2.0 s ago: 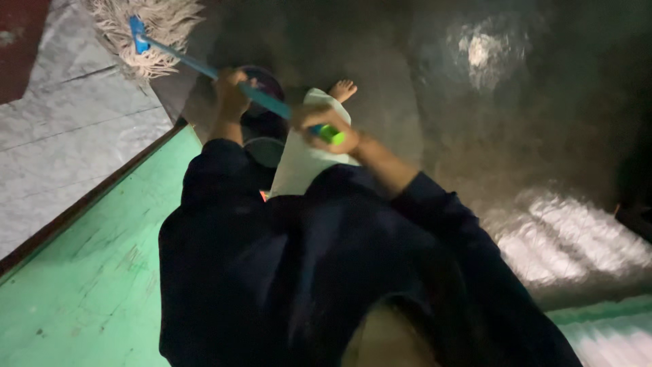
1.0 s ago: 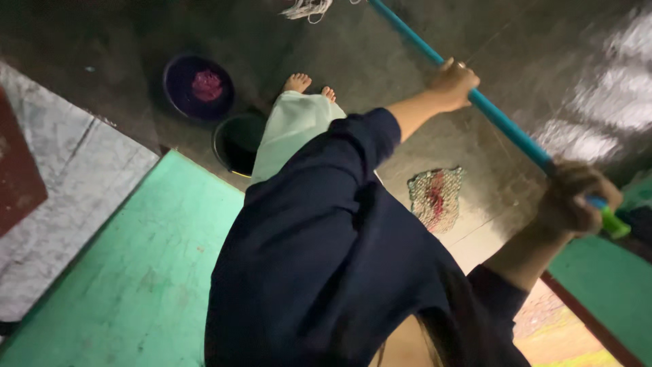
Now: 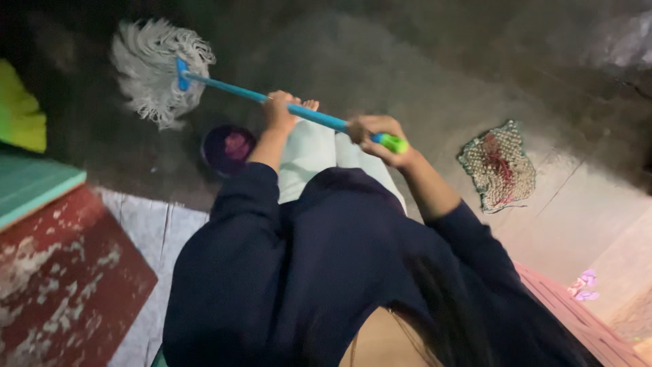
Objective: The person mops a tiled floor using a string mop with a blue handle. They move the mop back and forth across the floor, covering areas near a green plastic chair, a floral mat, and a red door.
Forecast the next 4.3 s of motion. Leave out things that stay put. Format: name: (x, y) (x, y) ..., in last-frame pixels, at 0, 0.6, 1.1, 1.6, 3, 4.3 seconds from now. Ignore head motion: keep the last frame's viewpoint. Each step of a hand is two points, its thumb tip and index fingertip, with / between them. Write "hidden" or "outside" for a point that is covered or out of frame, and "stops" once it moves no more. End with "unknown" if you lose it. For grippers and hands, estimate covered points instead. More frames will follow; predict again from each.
string mop with blue handle: (250, 95) (513, 151) (488, 142) (328, 124) (540, 189) outside
left hand: (298, 99)/(290, 106) (510, 180)/(499, 176) (491, 165)/(482, 160) (331, 123)/(322, 125) (502, 185)/(492, 180) (647, 255)/(643, 251)
right hand: (362, 147)/(371, 147) (586, 293)/(582, 289) (589, 274)/(579, 267) (408, 193)/(413, 193) (598, 275)/(588, 266) outside

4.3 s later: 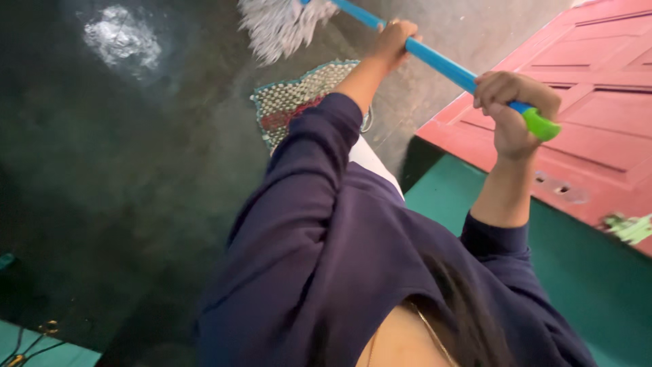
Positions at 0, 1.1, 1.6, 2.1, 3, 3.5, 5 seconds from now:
string mop with blue handle: (375, 22) outside outside outside (504, 17) outside outside
left hand: (418, 41)/(409, 44) (401, 11)/(391, 20) outside (504, 75)/(502, 74) (475, 98)/(474, 89) (463, 7)/(466, 9) outside
right hand: (493, 110)/(495, 113) (566, 6)/(561, 15) outside outside (585, 161)/(578, 161) (553, 34)/(547, 37) outside

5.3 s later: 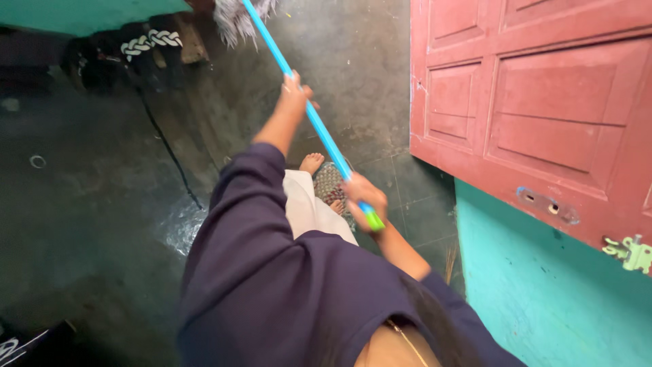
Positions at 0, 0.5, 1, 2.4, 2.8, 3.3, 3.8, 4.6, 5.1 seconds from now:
string mop with blue handle: (283, 65) (304, 67) (364, 150) (383, 136) (450, 245) (419, 149) (387, 48) (424, 177) (423, 77)
left hand: (314, 101)/(309, 92) (328, 110)/(327, 108) (377, 178)/(374, 177) (381, 144)/(361, 131) (460, 255)/(445, 245) (417, 154)/(405, 150) (376, 57)/(364, 52) (429, 195)/(416, 185) (418, 96)/(406, 90)
right hand: (352, 204)/(354, 202) (367, 207)/(369, 208) (426, 304)/(426, 301) (441, 276)/(440, 272) outside (510, 292)/(505, 290) (447, 167)/(449, 169) (482, 334)/(479, 332) (465, 214)/(464, 214)

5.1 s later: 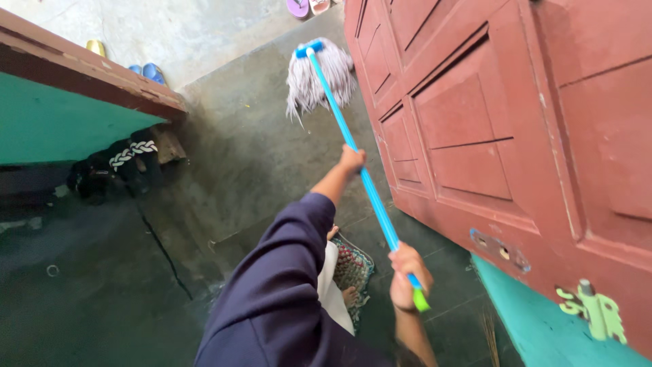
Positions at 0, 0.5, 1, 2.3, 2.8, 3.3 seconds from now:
string mop with blue handle: (344, 133) (354, 149) (380, 196) (394, 256) (396, 261) (306, 130)
left hand: (367, 150)/(356, 147) (369, 166)/(356, 159) (399, 216)/(384, 207) (415, 273)/(394, 258) (424, 276)/(399, 261) (332, 135)/(322, 131)
right hand: (399, 276)/(401, 276) (404, 297)/(405, 298) outside outside outside (366, 248)/(370, 247)

